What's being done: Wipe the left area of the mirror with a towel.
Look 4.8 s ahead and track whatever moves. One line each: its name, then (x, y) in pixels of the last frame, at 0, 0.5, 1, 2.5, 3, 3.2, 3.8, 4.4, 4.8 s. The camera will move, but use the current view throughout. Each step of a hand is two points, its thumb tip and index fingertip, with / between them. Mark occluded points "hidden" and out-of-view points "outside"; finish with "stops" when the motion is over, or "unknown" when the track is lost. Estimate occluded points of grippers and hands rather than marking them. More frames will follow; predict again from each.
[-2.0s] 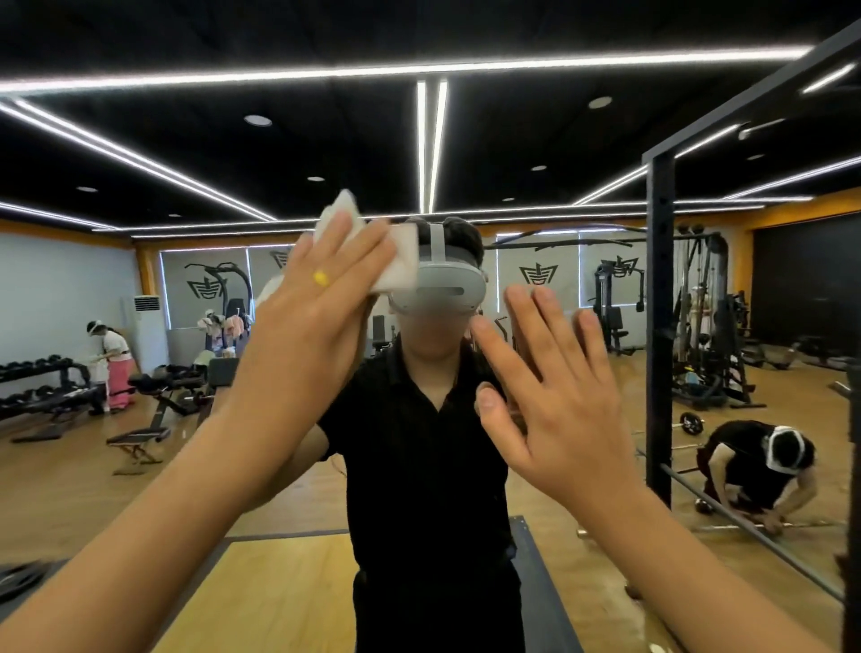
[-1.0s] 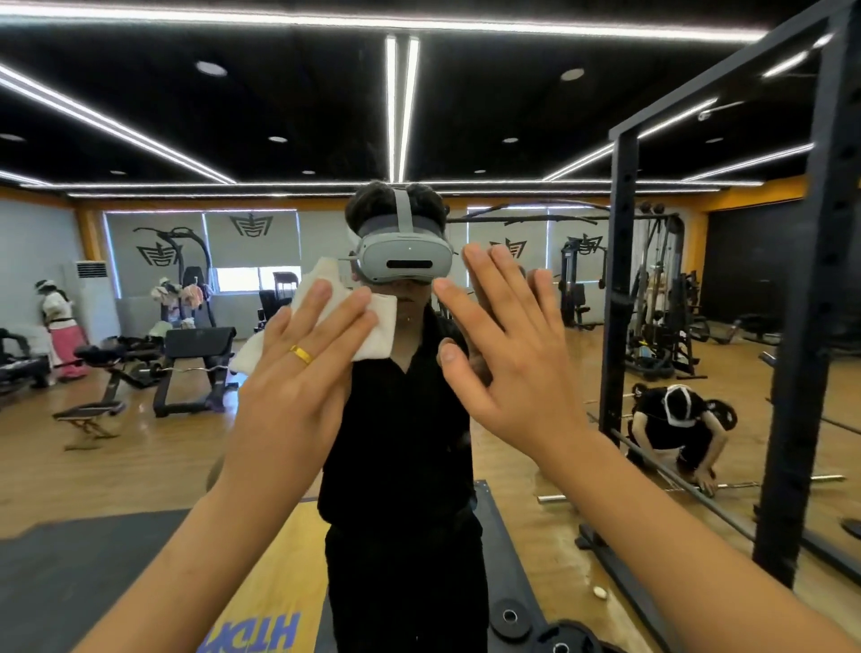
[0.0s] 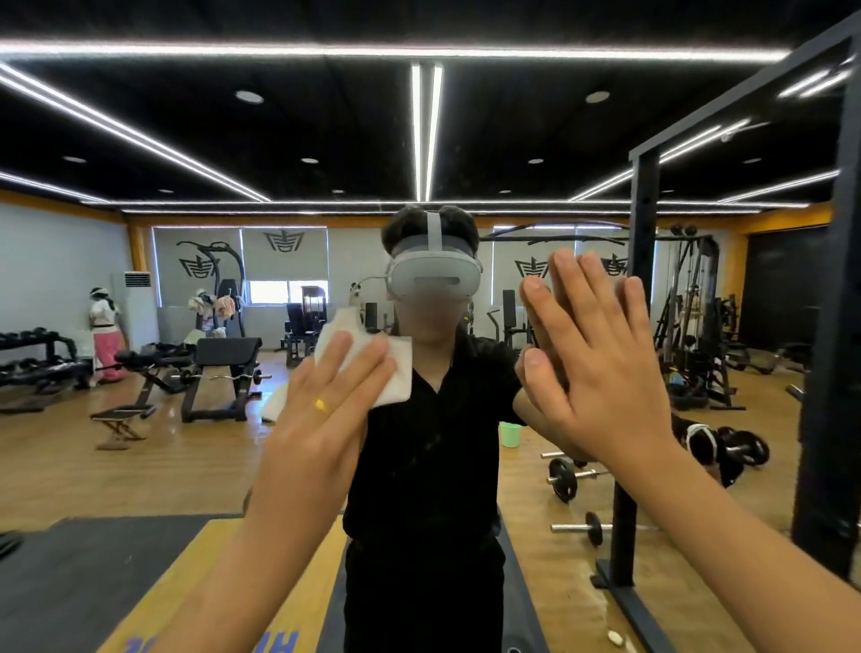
white folded towel: (347, 366) (356, 183) (396, 398) (459, 211) (450, 395) (451, 403) (457, 406) (460, 401) (531, 319)
left hand: (366, 398)/(383, 354) (365, 224)/(388, 184) (417, 424)/(435, 387) (458, 257)/(487, 202) (472, 426)/(478, 383) (481, 431)/(478, 388) (475, 436)/(485, 395) (474, 430)/(485, 392) (544, 352)/(562, 305)
right hand: (537, 341)/(541, 271) (538, 342)/(541, 272) (537, 341)/(542, 270) (535, 341)/(542, 273) (534, 343)/(541, 272) (533, 340)/(540, 271) (540, 339)/(547, 276) (655, 359)/(652, 290) (659, 357)/(659, 292)

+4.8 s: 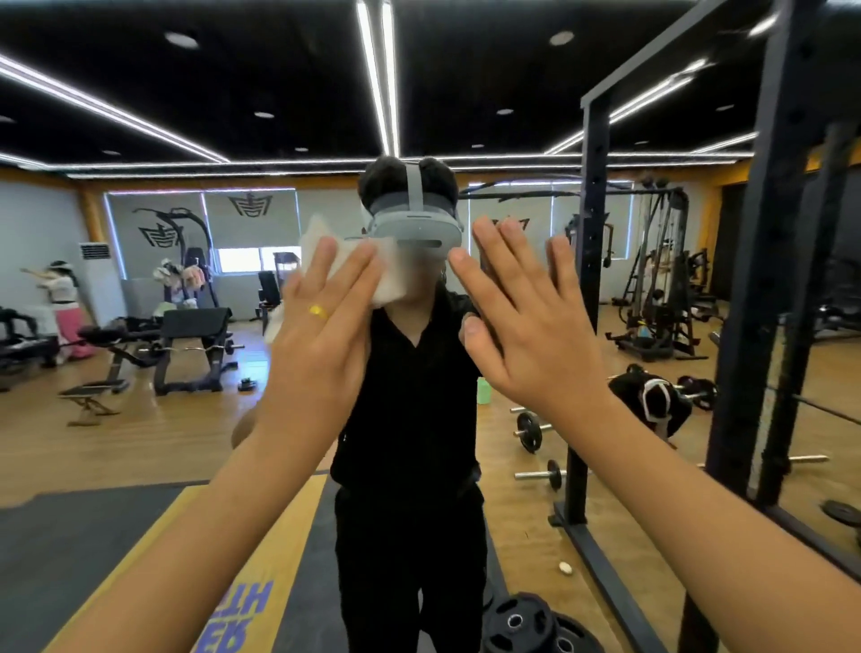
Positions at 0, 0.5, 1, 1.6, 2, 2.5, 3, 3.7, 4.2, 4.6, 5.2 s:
white folded towel: (339, 272) (355, 274) (395, 283) (344, 329) (375, 203) (345, 342) (449, 138) (495, 133) (473, 311) (549, 149) (580, 176)
left hand: (360, 305)/(369, 255) (371, 309)/(383, 252) (408, 322)/(422, 268) (350, 370)/(363, 321) (378, 251)/(399, 192) (360, 374)/(376, 329) (447, 186)/(474, 126) (519, 170)/(536, 121) (499, 335)/(497, 300) (558, 196)/(567, 149) (581, 216)/(608, 165)
right hand: (476, 306)/(470, 240) (473, 311)/(468, 242) (475, 311)/(472, 241) (478, 310)/(472, 244) (479, 310)/(473, 242) (478, 310)/(472, 242) (482, 310)/(472, 246) (695, 298)/(704, 229) stops

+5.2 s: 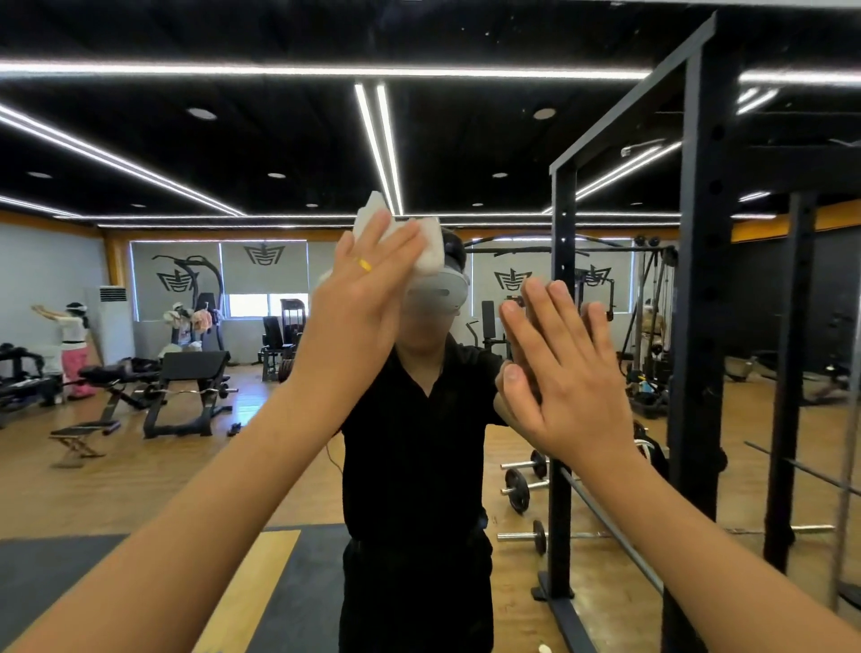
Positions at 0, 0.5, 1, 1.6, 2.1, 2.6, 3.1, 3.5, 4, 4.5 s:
white folded towel: (386, 245) (394, 352) (408, 297) (400, 226) (395, 327) (391, 321) (455, 270) (511, 272) (527, 225) (521, 341)
left hand: (393, 281)/(412, 236) (412, 377)/(430, 335) (417, 330)/(431, 295) (399, 268)/(430, 218) (389, 383)/(424, 327) (411, 354)/(426, 325) (477, 301)/(503, 258) (506, 317)/(542, 267) (522, 269)/(554, 229) (532, 370)/(546, 336)
right hand: (517, 358)/(518, 295) (515, 359)/(518, 294) (515, 358)/(516, 295) (517, 358)/(517, 295) (516, 360)/(521, 297) (529, 365)/(532, 298) (646, 358)/(652, 292) (648, 356)/(654, 293) stops

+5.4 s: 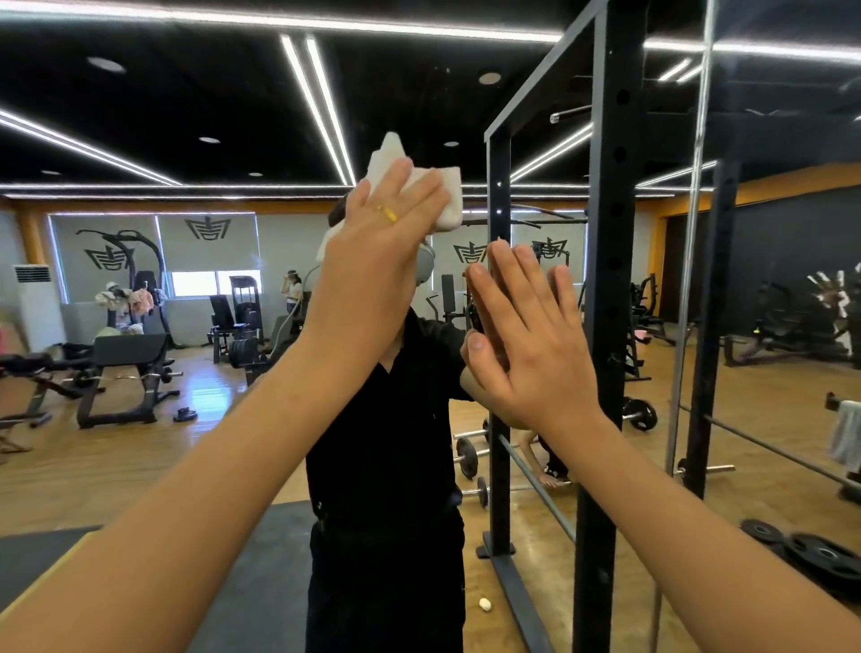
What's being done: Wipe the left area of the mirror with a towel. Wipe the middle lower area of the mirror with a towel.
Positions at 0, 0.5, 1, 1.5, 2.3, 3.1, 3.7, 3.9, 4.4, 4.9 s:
white folded towel: (401, 197) (374, 288) (359, 357) (351, 368) (486, 224) (498, 322) (552, 229) (539, 260) (546, 258) (515, 276)
left hand: (405, 245)/(432, 194) (389, 318)/(406, 275) (373, 393)/(389, 355) (363, 402)/(380, 364) (491, 266)/(513, 214) (497, 370)/(536, 315) (547, 277)/(582, 220) (543, 305)/(575, 254) (540, 312)/(548, 264) (438, 465)/(446, 421)
right hand: (480, 326)/(486, 258) (480, 324)/(487, 258) (481, 325)/(488, 259) (577, 333)/(586, 266) (579, 343)/(585, 277) (576, 342)/(587, 277) (579, 341)/(587, 281) (579, 341)/(587, 283) (582, 338)/(568, 281) (490, 302)/(520, 269)

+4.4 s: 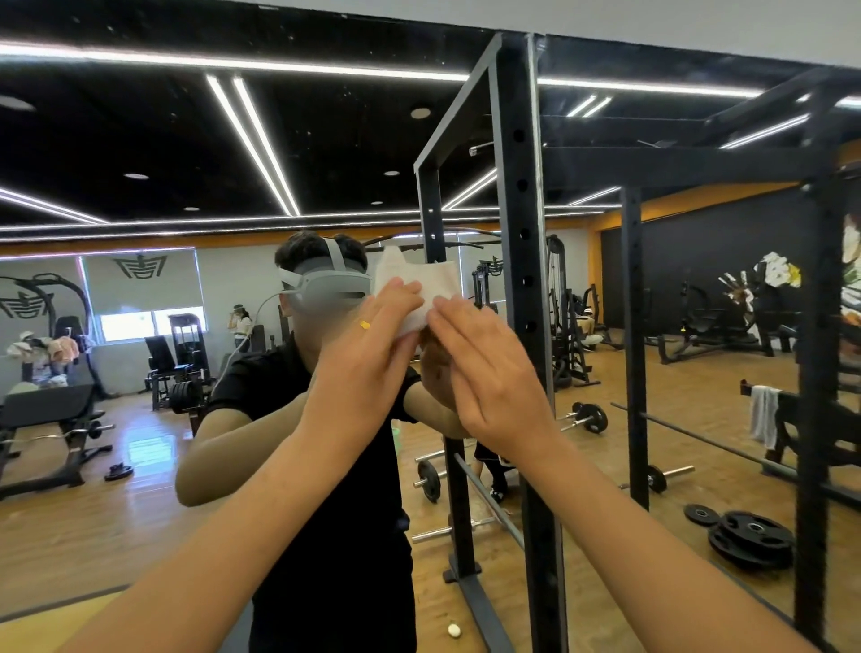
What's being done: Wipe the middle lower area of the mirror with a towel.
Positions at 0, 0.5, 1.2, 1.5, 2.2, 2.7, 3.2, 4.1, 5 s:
white folded towel: (413, 287) (391, 304) (408, 316) (448, 243) (463, 299) (355, 280) (412, 337) (392, 314) (349, 271)
left hand: (412, 336)/(414, 293) (338, 489)/(345, 445) stops
right hand: (454, 355)/(436, 305) (368, 330)/(396, 297) (388, 352)/(395, 304) (429, 266)/(442, 220) (446, 323)/(459, 281) (358, 311)/(349, 263) (421, 362)/(413, 319) (371, 346)/(380, 303) (336, 304)/(339, 261)

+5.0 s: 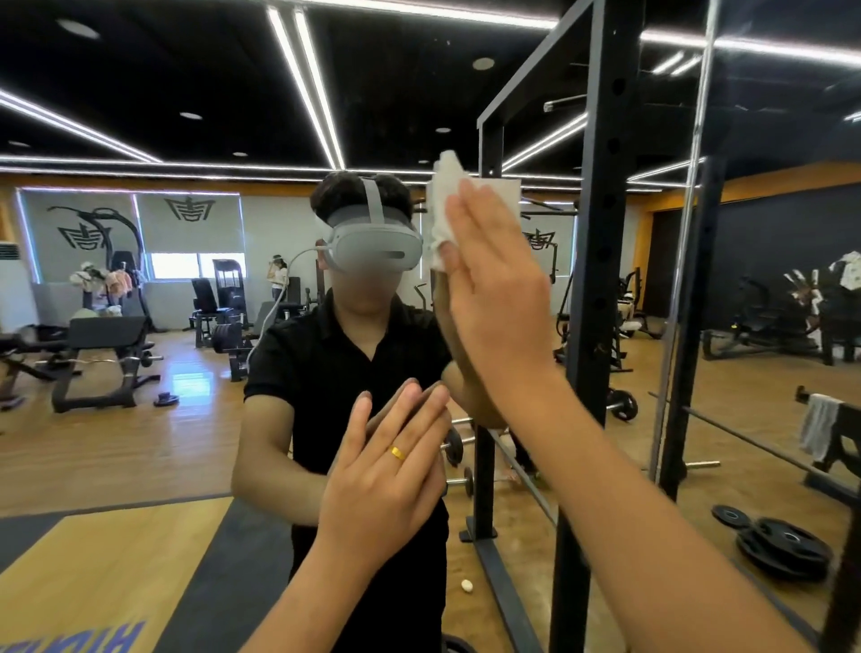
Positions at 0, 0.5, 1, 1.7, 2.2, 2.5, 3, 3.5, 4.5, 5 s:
white folded towel: (474, 213) (601, 336) (580, 417) (611, 370) (611, 376) (511, 413) (470, 406) (426, 420) (414, 431) (335, 442)
left hand: (431, 442)/(445, 401) (326, 520)/(312, 460) (325, 516)/(310, 459) (326, 516)/(310, 458) (324, 517)/(309, 458) (324, 518)/(311, 459) (319, 523)/(311, 459) (320, 520)/(311, 459) (163, 537)/(146, 473) (143, 511)/(117, 447)
right hand: (456, 249)/(462, 201) (582, 361)/(605, 315) (561, 442)/(576, 399) (594, 399)/(623, 359) (591, 402)/(627, 367) (507, 438)/(517, 400) (473, 432)/(484, 391) (430, 448)/(432, 403) (404, 467)/(417, 424) (323, 469)/(336, 429)

